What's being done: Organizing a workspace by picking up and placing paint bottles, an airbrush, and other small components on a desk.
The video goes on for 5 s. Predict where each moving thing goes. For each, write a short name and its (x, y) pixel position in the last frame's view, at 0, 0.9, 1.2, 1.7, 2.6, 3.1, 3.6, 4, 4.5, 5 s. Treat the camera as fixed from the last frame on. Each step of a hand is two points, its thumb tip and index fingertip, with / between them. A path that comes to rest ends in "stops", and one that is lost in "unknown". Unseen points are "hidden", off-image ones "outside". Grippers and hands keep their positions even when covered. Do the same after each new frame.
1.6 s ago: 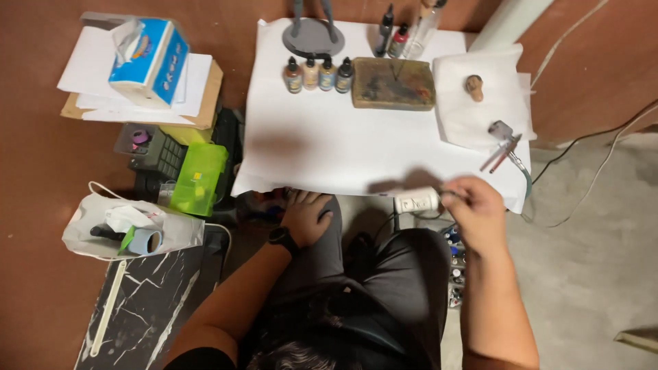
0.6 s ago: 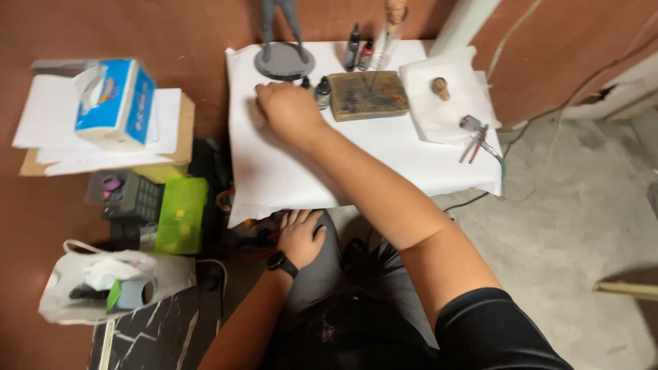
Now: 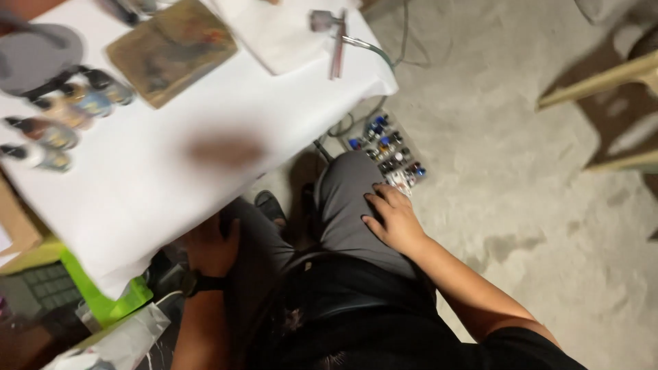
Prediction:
paint-stained clear plastic bag: (399, 182) (399, 182) (399, 182) (399, 182) (397, 185) (403, 190) (420, 163) (372, 196) (337, 191) (327, 200)
left hand: (235, 217)/(217, 207) (249, 189)/(230, 182) (252, 186)/(227, 178) (250, 189)/(224, 179) (229, 217)/(220, 204) (235, 213)/(226, 200) (309, 213)/(305, 193) (303, 206)/(337, 204) (271, 240)/(270, 243) (252, 255)/(250, 252)
right hand: (361, 219)/(363, 197) (362, 234)/(371, 194) (362, 232)/(371, 194) (364, 230)/(372, 193) (402, 196)/(401, 202) (412, 191)/(414, 194) (448, 174)/(447, 168) (421, 201)/(416, 188) (402, 184)/(410, 181) (392, 188)/(397, 185)

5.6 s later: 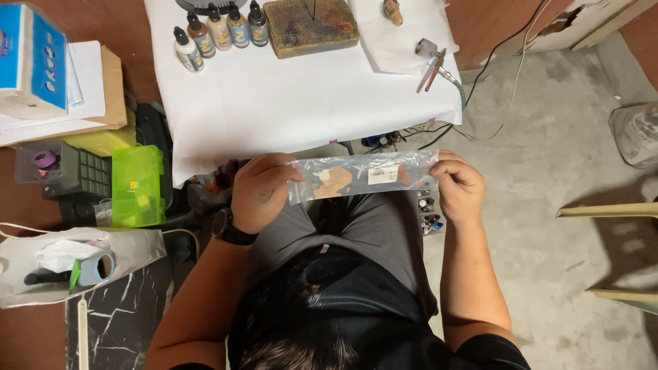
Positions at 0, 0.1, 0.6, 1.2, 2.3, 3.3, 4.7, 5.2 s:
paint-stained clear plastic bag: (363, 175) (360, 173) (315, 110) (299, 90) stops
left hand: (286, 168)/(303, 175) (284, 168)/(302, 170) (260, 117)/(259, 101) (305, 119)/(301, 88) (283, 122)/(253, 94) (242, 224)/(249, 229) (45, 159)/(46, 158) (48, 166)/(33, 162)
right hand: (434, 167)/(434, 175) (430, 167)/(427, 170) (375, 103)/(372, 94) (315, 113)/(308, 89) (339, 112)/(351, 82) (347, 198)/(346, 189) (354, 196)/(355, 190) (348, 198)/(343, 190)

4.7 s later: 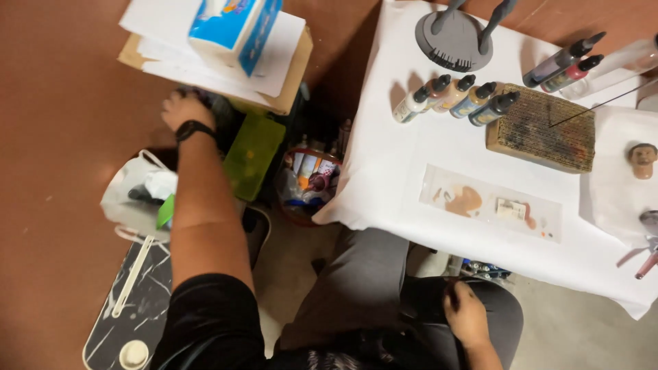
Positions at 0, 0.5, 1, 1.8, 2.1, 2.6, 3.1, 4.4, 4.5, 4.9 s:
roll of purple tape: hidden hidden (323, 236) outside outside outside outside outside stops
left hand: (196, 102)/(196, 99) (194, 107)/(183, 96) (318, 252)/(321, 238) outside outside outside outside (464, 349)/(464, 366) (465, 351)/(463, 369) (471, 351)/(465, 364)
right hand: (446, 295)/(449, 288) (436, 290)/(435, 277) (420, 306)/(416, 295) outside outside outside/(526, 367) (475, 359)/(507, 357) outside outside outside

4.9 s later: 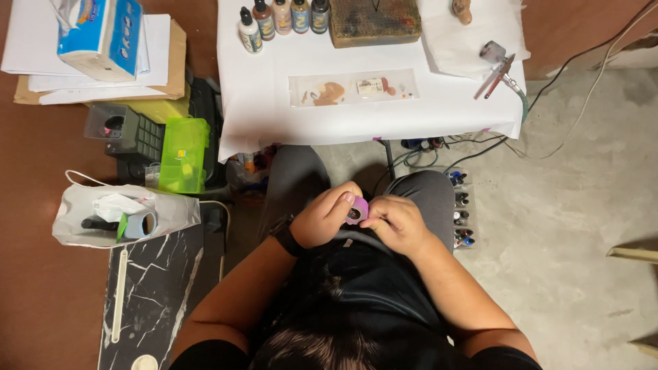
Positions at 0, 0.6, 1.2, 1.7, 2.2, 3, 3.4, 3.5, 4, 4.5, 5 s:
roll of purple tape: (357, 211) (356, 208) (361, 204) (368, 191) (361, 190) (358, 185) (359, 191) (362, 197) (298, 140) (263, 99) (263, 99)
piece of purple tape: hidden hidden hidden hidden hidden hidden hidden (375, 206) (401, 197) (419, 175) (437, 110)
left hand: (354, 190)/(358, 204) (352, 188)/(354, 208) (354, 184)/(364, 204) (374, 206)/(361, 190) (370, 194)/(358, 198) (365, 198)/(350, 198) (367, 204)/(352, 204) (368, 205)/(355, 209) (301, 143)/(296, 150) (324, 113)/(318, 86) (391, 127)/(382, 83)
right hand: (359, 222)/(369, 219) (364, 218)/(368, 205) (379, 201)/(376, 201) (386, 185)/(387, 191) (387, 190)/(388, 198) (368, 196)/(369, 187) (372, 204)/(372, 202) (372, 206)/(371, 204) (405, 204)/(402, 200) (423, 174)/(422, 168) (438, 109)/(438, 102)

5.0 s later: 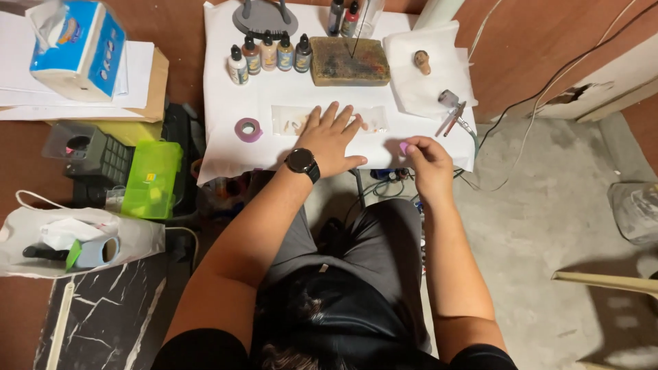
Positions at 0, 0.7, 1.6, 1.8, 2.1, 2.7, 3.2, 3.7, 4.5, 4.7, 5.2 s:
piece of purple tape: (405, 148) (399, 118) (345, 133) (342, 125) (362, 104) (339, 105) (330, 108) stops
left hand: (366, 161)/(358, 122) (383, 166)/(370, 131) (315, 131)/(330, 127) (315, 130)/(330, 127) (313, 134)/(331, 130) (314, 144)/(341, 131) (314, 142)/(341, 131) (313, 138)/(335, 135) (344, 138)/(344, 115) (358, 146)/(345, 116) (247, 144)/(247, 133)
right hand: (406, 147)/(406, 141) (402, 121)/(410, 113) (348, 129)/(346, 113) (350, 122)/(347, 105) (364, 104)/(366, 91) (345, 98)/(344, 90) (334, 106)/(333, 98) (334, 106)/(346, 94) (365, 136)/(369, 122) (365, 147)/(378, 124) (364, 185)/(368, 171)

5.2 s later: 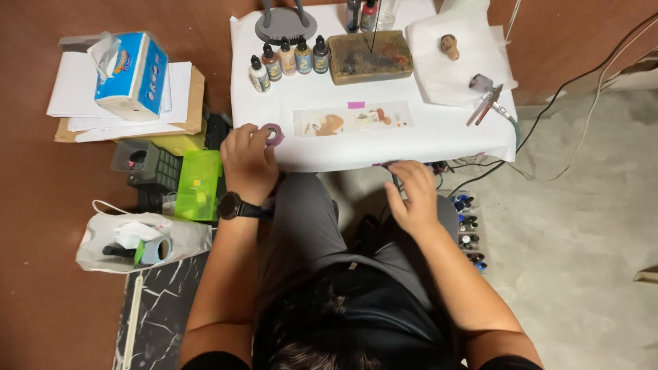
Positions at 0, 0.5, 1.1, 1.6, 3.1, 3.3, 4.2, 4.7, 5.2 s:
roll of purple tape: (271, 135) (329, 184) (324, 196) (332, 204) (273, 131) stops
left hand: (271, 148)/(269, 138) (334, 193)/(329, 190) (336, 197)/(326, 199) (340, 202)/(328, 209) (347, 155)/(340, 132) (347, 155)/(340, 131) (365, 164)/(344, 127) (315, 227)/(314, 208) (313, 216)/(299, 187)
right hand: (386, 182)/(389, 167) (338, 186)/(340, 178) (363, 194)/(378, 175) (345, 206)/(345, 208) (357, 133)/(357, 111) (358, 132)/(359, 111) (375, 135)/(388, 118) (426, 251)/(419, 249) (416, 250)/(419, 237)

